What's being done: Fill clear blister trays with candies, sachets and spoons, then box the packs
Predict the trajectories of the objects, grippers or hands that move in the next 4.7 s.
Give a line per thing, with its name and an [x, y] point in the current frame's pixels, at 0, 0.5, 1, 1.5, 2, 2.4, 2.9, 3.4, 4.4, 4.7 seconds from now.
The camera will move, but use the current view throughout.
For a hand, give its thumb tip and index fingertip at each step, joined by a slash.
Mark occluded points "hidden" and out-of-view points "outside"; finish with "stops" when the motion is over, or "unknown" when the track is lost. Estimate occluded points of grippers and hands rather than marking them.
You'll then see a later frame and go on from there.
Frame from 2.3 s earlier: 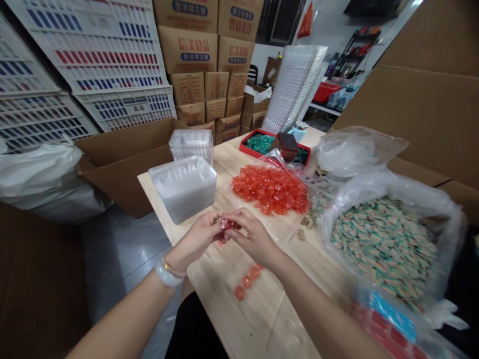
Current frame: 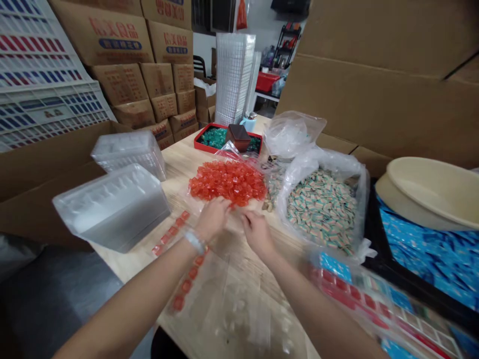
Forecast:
red wrapped candy: hidden [234, 210] [244, 212] [256, 235] [309, 234] [252, 264] [255, 292] [241, 258] stops
red wrapped candy: hidden hidden hidden hidden [233, 249] [242, 283] [240, 317] [234, 291] [254, 304] [249, 310]
left hand: [228, 213]/[231, 214] [226, 214]/[231, 214] [241, 216]/[245, 214] [254, 238]/[253, 236] [246, 258]/[243, 256] [252, 267]/[254, 272] [254, 297]/[254, 301] [235, 302]/[247, 290] [257, 321]/[263, 298] [257, 329]/[261, 317]
right hand: [245, 221]/[239, 220] [236, 215]/[232, 212] [248, 216]/[243, 209] [257, 241]/[262, 243] [305, 234]/[304, 238] [257, 265]/[259, 272] [260, 302]/[254, 297] [244, 264]/[242, 264] [290, 336]/[275, 321] [263, 326]/[260, 331]

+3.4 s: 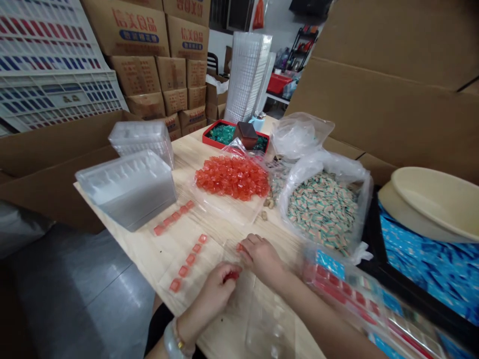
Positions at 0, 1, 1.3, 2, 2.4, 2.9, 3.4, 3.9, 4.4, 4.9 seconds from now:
red wrapped candy: [232, 275] [251, 286] [246, 290] [252, 310] [245, 286] [238, 260] stops
red wrapped candy: hidden hidden hidden hidden hidden hidden hidden hidden [246, 231] [247, 279]
left hand: [232, 284]/[244, 275] [253, 298]/[260, 280] [252, 304]/[257, 294] [252, 303]/[252, 313] [238, 291]/[236, 279] [232, 292]/[241, 276] [240, 179]/[243, 175] [230, 204]/[232, 206] [247, 234]/[247, 238] [236, 273]/[236, 278]
right hand: [243, 253]/[241, 252] [281, 314]/[269, 301] [258, 303]/[255, 306] [259, 311]/[263, 317] [252, 294]/[244, 289] [249, 268]/[240, 256] [249, 184]/[246, 175] [244, 206]/[242, 197] [249, 237]/[248, 238] [243, 287]/[239, 280]

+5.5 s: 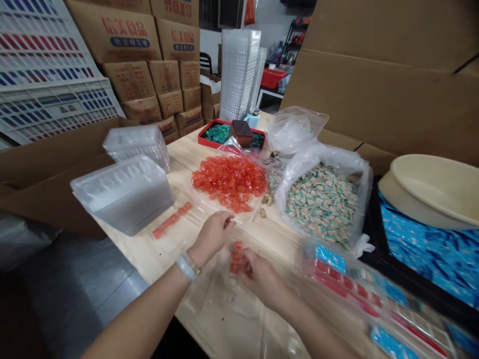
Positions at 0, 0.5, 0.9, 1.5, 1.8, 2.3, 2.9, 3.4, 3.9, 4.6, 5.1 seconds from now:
red wrapped candy: hidden [237, 205] [243, 228] [251, 258] [242, 275] [241, 281] [229, 283] stops
red wrapped candy: hidden hidden hidden hidden hidden hidden hidden hidden [219, 200] [243, 273] [255, 288]
left hand: [233, 223]/[236, 221] [232, 207]/[235, 204] [246, 224]/[247, 223] [252, 258]/[258, 255] [247, 280]/[252, 274] [230, 283]/[234, 282] [222, 273]/[231, 274] [210, 197]/[213, 197] [216, 200]/[216, 202] [238, 259]/[236, 274] [227, 208]/[226, 204]

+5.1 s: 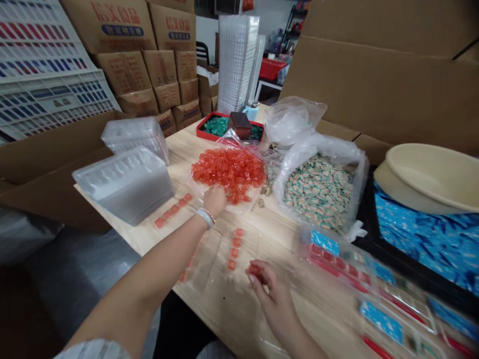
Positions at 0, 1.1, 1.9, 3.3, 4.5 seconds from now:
red wrapped candy: [254, 269] [232, 276] hidden [228, 273] [228, 273]
red wrapped candy: hidden [230, 250] [268, 272] [283, 276] [285, 267]
left hand: [227, 199]/[226, 195] [245, 240]/[241, 248] [282, 280]/[272, 281] [287, 315]/[293, 311] [248, 193]/[247, 198]
right hand: [252, 277]/[248, 267] [243, 285]/[234, 276] [277, 277]/[278, 286] [291, 281]/[282, 276] [255, 199]/[253, 204]

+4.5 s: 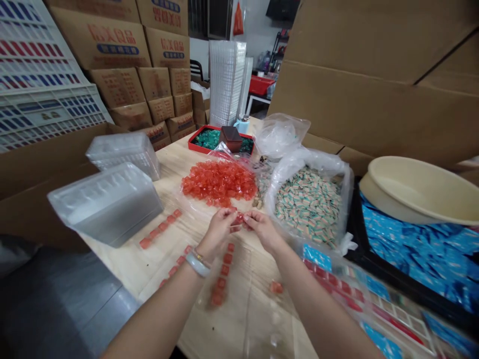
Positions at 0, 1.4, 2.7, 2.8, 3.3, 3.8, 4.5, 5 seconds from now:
red wrapped candy: [239, 218] [254, 282] [289, 310] [278, 301] stops
red wrapped candy: hidden [242, 263] [268, 328] [269, 328] [281, 327] [291, 323] [284, 315] [279, 319]
left hand: [236, 209]/[236, 214] [250, 281]/[246, 267] [277, 331]/[271, 328] [276, 329]/[272, 330] [285, 329]/[284, 338] [276, 340]/[281, 340] [283, 319]/[293, 322] [279, 328]/[288, 317]
right hand: [244, 215]/[242, 220] [257, 277]/[263, 284] [294, 319]/[286, 309] [285, 307]/[276, 299] [299, 344]/[289, 323] [294, 331]/[284, 319] [292, 328]/[283, 330] [289, 314]/[273, 300]

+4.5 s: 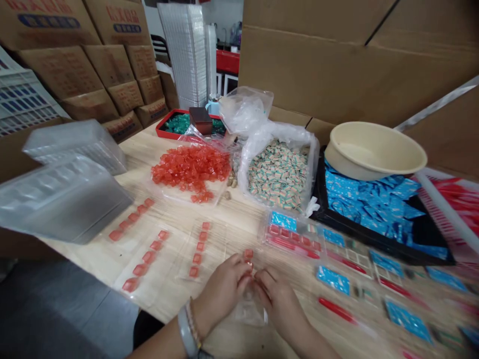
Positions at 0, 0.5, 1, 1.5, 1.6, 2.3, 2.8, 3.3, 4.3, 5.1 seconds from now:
red wrapped candy: hidden hidden hidden [186, 197] [184, 198] [244, 296] [249, 295] [252, 296] [248, 297] [250, 301]
red wrapped candy: hidden hidden hidden [197, 198] [197, 197] [236, 214] [277, 268] [279, 287] [260, 299] [258, 303]
left hand: [249, 276]/[258, 277] [246, 284]/[255, 274] [206, 224]/[208, 222] [189, 197]/[194, 195] [187, 198]/[192, 196] [243, 301]/[250, 300] [246, 300]/[253, 292] [248, 301]/[256, 293] [247, 305]/[259, 296] [253, 313]/[263, 309]
right hand: [258, 282]/[251, 286] [257, 271]/[243, 263] [259, 266]/[252, 257] [202, 196]/[199, 197] [199, 196]/[199, 196] [236, 217]/[233, 211] [279, 277]/[274, 268] [285, 295]/[277, 280] [257, 303]/[248, 291] [260, 306]/[261, 312]

